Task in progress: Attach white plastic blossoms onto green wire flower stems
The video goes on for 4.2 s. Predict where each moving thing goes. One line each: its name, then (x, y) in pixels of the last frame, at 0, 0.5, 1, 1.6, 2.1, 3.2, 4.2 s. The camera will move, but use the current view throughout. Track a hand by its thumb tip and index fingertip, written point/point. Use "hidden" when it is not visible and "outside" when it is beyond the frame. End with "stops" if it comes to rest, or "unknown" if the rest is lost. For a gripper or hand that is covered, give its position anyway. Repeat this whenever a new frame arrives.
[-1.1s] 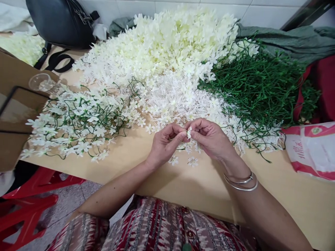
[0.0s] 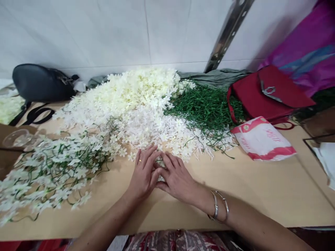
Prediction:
white plastic blossom: hidden hidden (196, 136) (198, 134) (191, 132) (182, 124) hidden
green wire stem: hidden hidden (180, 134) (184, 150) (179, 166) stops
left hand: (160, 167)/(162, 152) (180, 148)/(181, 130) (173, 140)/(176, 133) (182, 150)/(183, 150) (176, 143)/(176, 138) (169, 139)/(173, 141) (171, 136)/(169, 134)
right hand: (156, 180)/(153, 161) (181, 137)/(174, 137) (189, 135)/(187, 134) (194, 134)/(191, 131) (196, 134)/(189, 129) (179, 125)/(176, 123) (192, 137)/(186, 136)

